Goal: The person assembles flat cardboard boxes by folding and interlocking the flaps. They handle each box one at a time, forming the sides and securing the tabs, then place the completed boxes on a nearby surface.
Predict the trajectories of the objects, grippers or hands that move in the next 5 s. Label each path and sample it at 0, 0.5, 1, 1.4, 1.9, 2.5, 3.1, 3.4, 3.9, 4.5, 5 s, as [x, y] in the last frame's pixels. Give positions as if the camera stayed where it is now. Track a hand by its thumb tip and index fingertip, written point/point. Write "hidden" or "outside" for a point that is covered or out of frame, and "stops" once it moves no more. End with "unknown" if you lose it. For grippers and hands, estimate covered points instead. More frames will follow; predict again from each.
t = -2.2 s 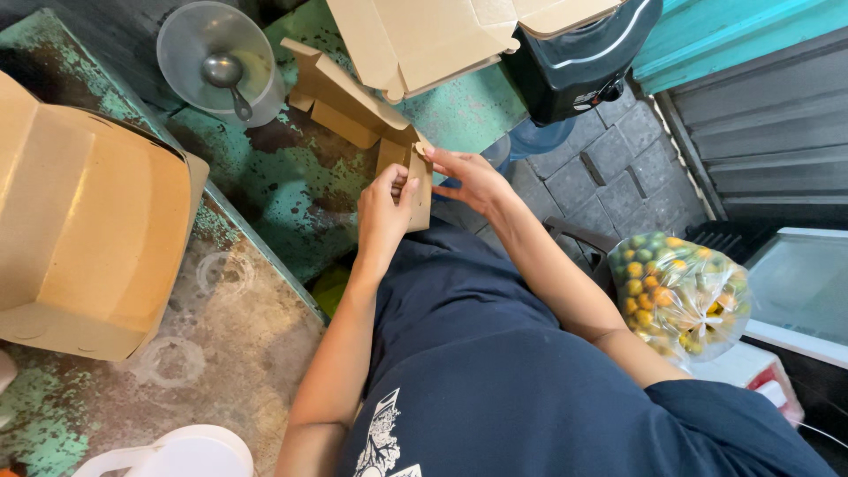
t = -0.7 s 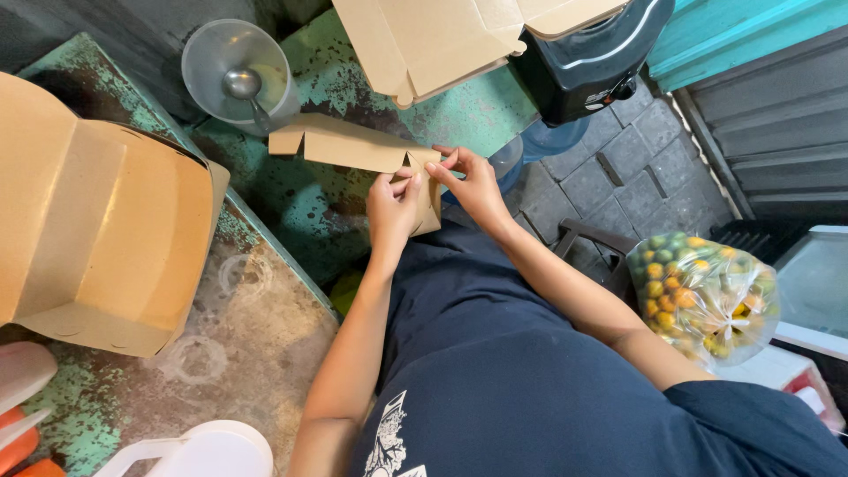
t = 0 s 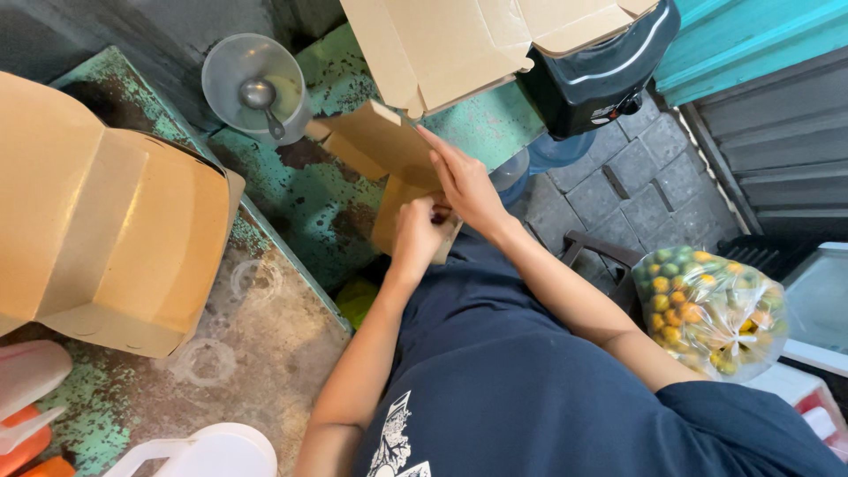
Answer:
brown cardboard takeaway box: [398, 175] [386, 193] [400, 225] [400, 217] [404, 205] [397, 195] [393, 193] stops
left hand: [459, 216]/[453, 205] [390, 162]/[391, 162] [394, 167]/[404, 170] [379, 161]/[392, 160] [414, 174]/[407, 173] [419, 174]/[415, 179] [419, 175]/[414, 177] [419, 175]/[414, 176] stops
right hand: [431, 156]/[423, 125] [403, 215]/[400, 167] [412, 168]/[393, 143] [405, 196]/[418, 173] [437, 164]/[439, 156] [436, 162]/[433, 154] [433, 160]/[431, 152] [433, 164]/[431, 155] stops

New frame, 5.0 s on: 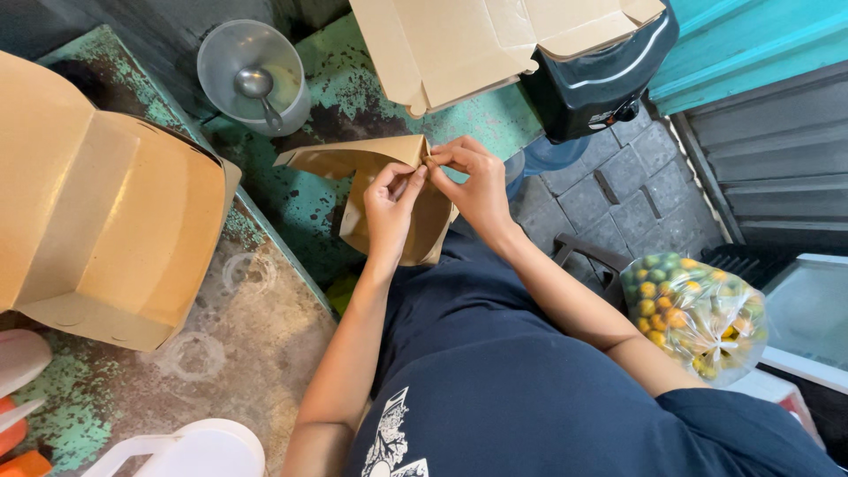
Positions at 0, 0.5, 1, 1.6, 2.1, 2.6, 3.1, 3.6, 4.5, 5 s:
brown cardboard takeaway box: [386, 191] [388, 189] [386, 187] [385, 186] [394, 175] [379, 169] [368, 156] [382, 177] [397, 171] [406, 173]
left hand: [421, 172]/[418, 175] [419, 170]/[424, 177] [420, 168]/[422, 173] [416, 169]/[426, 172] [357, 159]/[363, 147] [361, 185]/[382, 185] [379, 172]/[398, 181] [404, 163]/[426, 177] [407, 173]/[406, 173] [416, 190]/[416, 188]
right hand: [434, 165]/[432, 157] [434, 167]/[440, 162] [429, 173]/[437, 167] [430, 172]/[436, 167] [476, 154]/[484, 165] [463, 226]/[437, 174] [392, 166]/[388, 150] [422, 191]/[421, 190] [440, 183]/[436, 176] [443, 191]/[437, 182]

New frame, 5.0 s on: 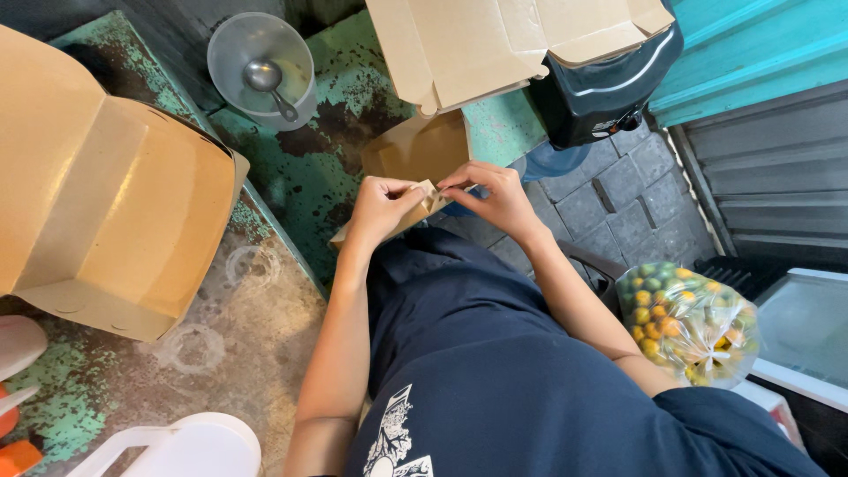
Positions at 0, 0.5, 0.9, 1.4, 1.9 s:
left hand: [420, 190]/[420, 188] [433, 199]/[430, 194] [438, 202]/[436, 200] [439, 197]/[438, 192] [437, 191]/[439, 193]
right hand: [447, 192]/[442, 183] [455, 202]/[453, 196] [460, 205]/[454, 200] [460, 201]/[451, 193] [452, 192]/[449, 187]

